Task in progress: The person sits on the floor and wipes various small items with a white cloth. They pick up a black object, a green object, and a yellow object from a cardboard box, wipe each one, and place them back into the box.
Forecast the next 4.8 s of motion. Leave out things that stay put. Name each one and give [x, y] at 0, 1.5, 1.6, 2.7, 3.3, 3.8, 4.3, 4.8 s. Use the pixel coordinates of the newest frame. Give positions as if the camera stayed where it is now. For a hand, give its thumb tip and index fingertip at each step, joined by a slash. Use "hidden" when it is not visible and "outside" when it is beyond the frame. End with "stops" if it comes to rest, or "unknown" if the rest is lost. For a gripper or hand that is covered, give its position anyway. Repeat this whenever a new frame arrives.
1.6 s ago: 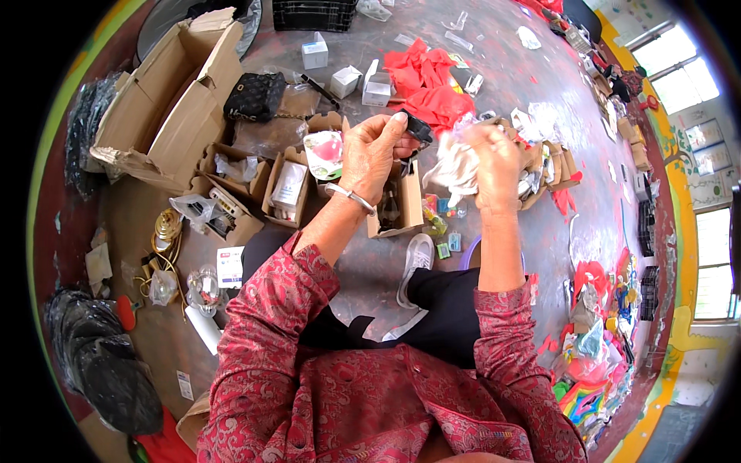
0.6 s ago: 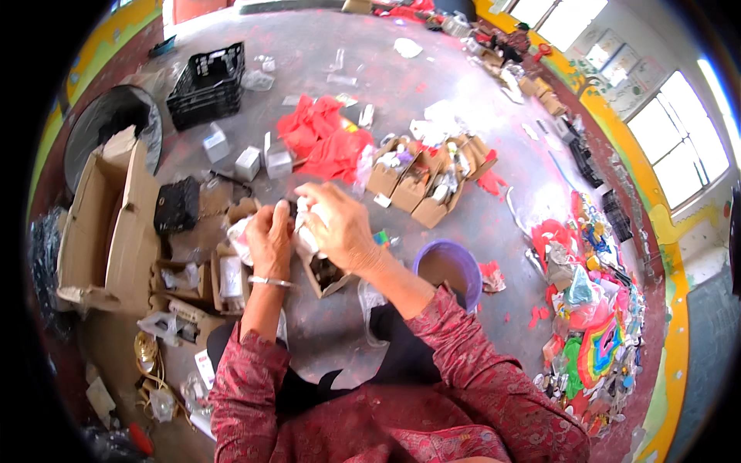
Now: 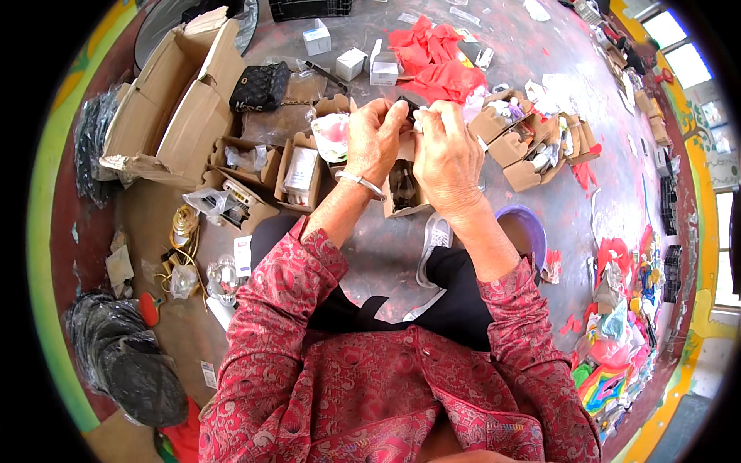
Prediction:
white cloth: [419, 119] [418, 152] [420, 148] [428, 191] [474, 187] [440, 187] [439, 177] [421, 203]
small black device with cord: [409, 109] [423, 104] [423, 104] [397, 118] [422, 120] [399, 135] [434, 117] hidden
left hand: [406, 104]/[405, 117] [403, 94]/[422, 96] [403, 91]/[425, 92] [356, 89]/[386, 77] [380, 100]/[415, 102] [390, 106]/[427, 104] [383, 95]/[436, 103] [391, 121]/[402, 125]
right hand: [424, 132]/[426, 119] [431, 125]/[432, 118] [431, 128]/[437, 115] [410, 153]/[410, 159] [462, 130]/[448, 155] [427, 143]/[437, 150] [427, 140]/[424, 118] [412, 182]/[421, 178]

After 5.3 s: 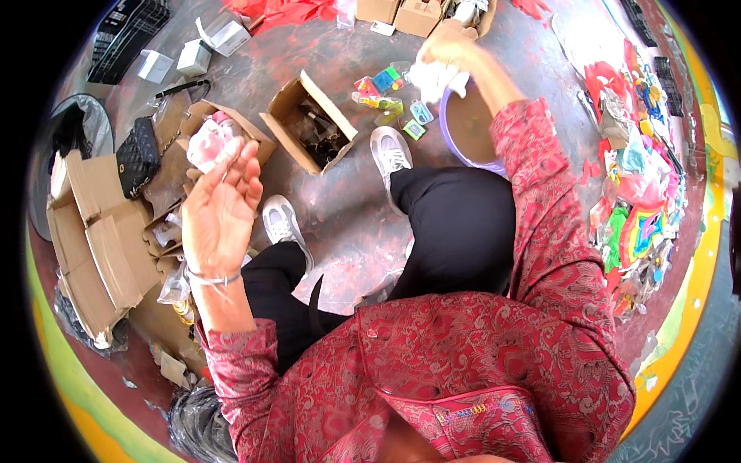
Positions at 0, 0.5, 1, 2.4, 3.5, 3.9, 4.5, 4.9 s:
white cloth: [435, 79] [419, 119] [407, 148] [409, 113] [210, 165] [334, 44] [309, 98] [329, 25]
green battery pack with wire: [413, 128] hidden hidden [370, 87] [264, 125] [215, 152] [284, 212] [262, 183]
left hand: [217, 161]/[240, 142] [253, 168]/[268, 163] [271, 167]/[282, 163] [281, 140]/[295, 120] [256, 136]/[252, 115] [220, 143]/[237, 105] [278, 216]/[319, 186] [268, 176]/[280, 113]
right hand: [424, 60]/[422, 61] [409, 138]/[410, 128] [412, 134]/[414, 126] [379, 68]/[359, 69] [214, 145]/[206, 127] outside [266, 45]/[262, 29] outside

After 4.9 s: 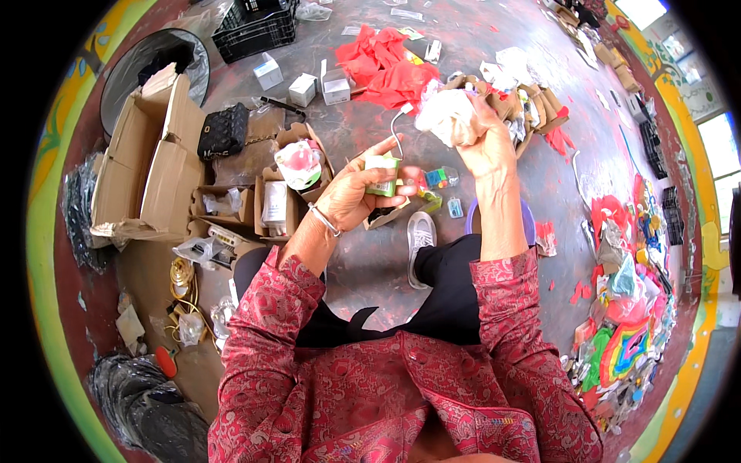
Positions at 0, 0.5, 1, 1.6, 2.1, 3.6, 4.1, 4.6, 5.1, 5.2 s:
white cloth: [446, 116] [450, 117] [405, 178] [399, 176] [448, 144] hidden [384, 198] [420, 163] [424, 135] [429, 138]
green battery pack with wire: [382, 175] [377, 179] [375, 187] [369, 194] [364, 201] hidden [354, 148] [379, 149] [365, 140] [359, 137]
left hand: [393, 170]/[404, 147] [391, 182]/[405, 148] [375, 163]/[387, 159] [401, 173]/[407, 165] [382, 159]/[388, 172] [328, 123]/[337, 124] [332, 123]/[343, 121] [388, 161]/[390, 145] [374, 148]/[377, 127] [361, 139]/[368, 118]
right hand: [472, 98]/[467, 94] [468, 108]/[472, 96] [395, 148]/[386, 143] [391, 145]/[402, 147] [445, 118]/[443, 124] [331, 182]/[333, 182] [358, 164]/[364, 151] [406, 136]/[404, 134] [427, 115]/[428, 112] [449, 104]/[443, 110]

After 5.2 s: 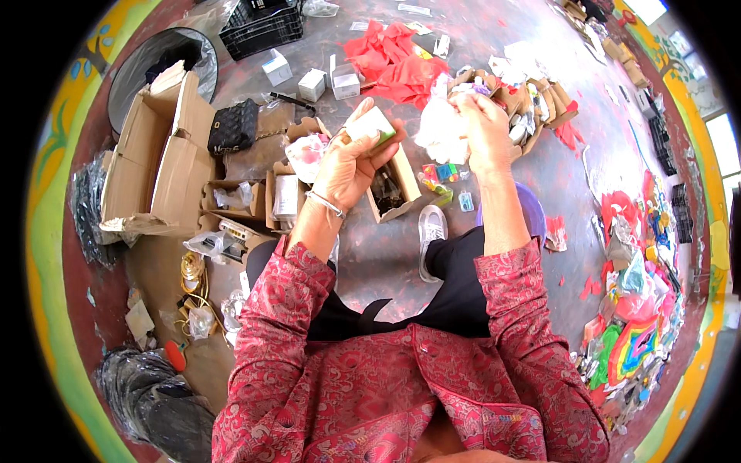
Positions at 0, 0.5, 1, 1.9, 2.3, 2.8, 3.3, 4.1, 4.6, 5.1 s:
white cloth: [441, 130] [387, 186] [410, 167] [422, 140] [398, 118] [420, 130] [466, 96] [402, 161] [425, 154] [387, 188]
green battery pack with wire: [372, 128] [363, 128] [387, 125] [354, 123] [396, 148] [383, 136] [382, 138] [377, 122] [399, 134] [378, 175]
left hand: [373, 130]/[380, 110] [341, 119]/[376, 112] [356, 119]/[391, 116] [350, 121]/[358, 110] [384, 144]/[394, 132] [369, 131]/[375, 124] [375, 133]/[382, 124] [362, 115]/[381, 108] [348, 132]/[357, 130] [336, 142]/[345, 138]
right hand: [460, 96]/[454, 102] [378, 170]/[377, 162] [396, 137]/[395, 123] [423, 115]/[424, 124] [415, 127]/[410, 115] [439, 107]/[439, 100] [466, 100]/[463, 83] [385, 129]/[390, 136] [410, 134]/[412, 138] [376, 171]/[379, 180]

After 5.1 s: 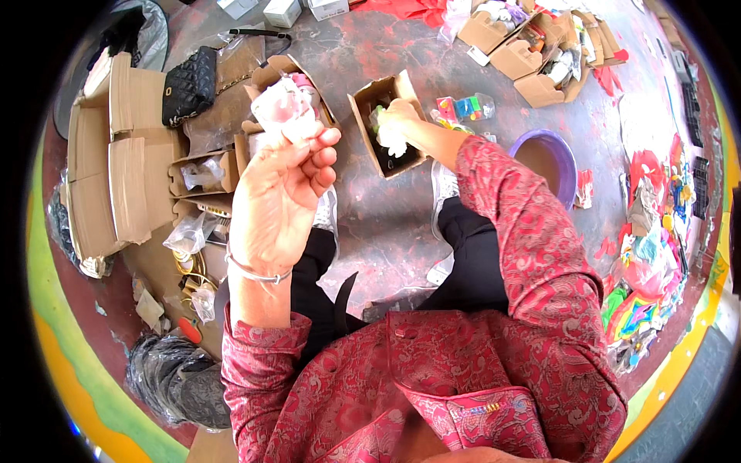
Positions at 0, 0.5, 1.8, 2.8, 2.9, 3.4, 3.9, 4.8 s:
white cloth: [390, 134] hidden [462, 135] [508, 138] [513, 144] [398, 142] [481, 155] [531, 90]
yellow watch in clear plastic sleeve: [452, 123] [452, 123] hidden [487, 122] [479, 130] [409, 192] [381, 183] [449, 34]
left hand: [297, 141]/[314, 121] [338, 157]/[353, 148] [382, 167]/[387, 164] [406, 161]/[401, 140] [444, 154]/[430, 117] [442, 206]/[458, 174] [417, 204]/[426, 131] [281, 98]/[297, 75]
right hand: [375, 114]/[379, 124] [387, 144]/[385, 147] [440, 131]/[441, 130] [507, 113]/[507, 114] [504, 114]/[506, 112] [433, 116]/[438, 87] [499, 44]/[450, 76] [583, 50]/[578, 52]

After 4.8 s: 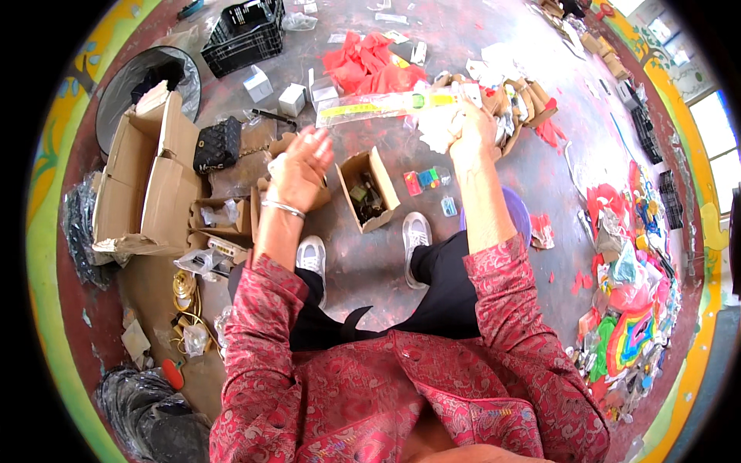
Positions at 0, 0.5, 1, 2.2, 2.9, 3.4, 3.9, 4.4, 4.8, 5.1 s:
white cloth: [439, 127] [414, 144] [402, 145] [399, 168] [401, 181] [402, 189] [393, 206] [397, 172] [377, 166] [358, 190]
yellow watch in clear plastic sleeve: [391, 105] [303, 139] [303, 136] [368, 175] [347, 170] [350, 162] [350, 165] [310, 156] [294, 144] [306, 138]
left hand: [306, 136]/[315, 128] [299, 133]/[318, 116] [297, 124]/[325, 110] [369, 196]/[378, 188] [350, 181]/[359, 179] [355, 178]/[361, 173] [359, 182]/[366, 156] [316, 143]/[318, 128] [293, 135]/[303, 117] [311, 136]/[322, 116]
right hand: [462, 94]/[461, 96] [430, 110]/[422, 116] [400, 128]/[400, 120] [381, 133]/[383, 140] [379, 148]/[359, 128] [381, 151]/[380, 147] [356, 175]/[351, 182] [385, 134]/[380, 149] [358, 150]/[365, 147] [340, 165]/[352, 160]

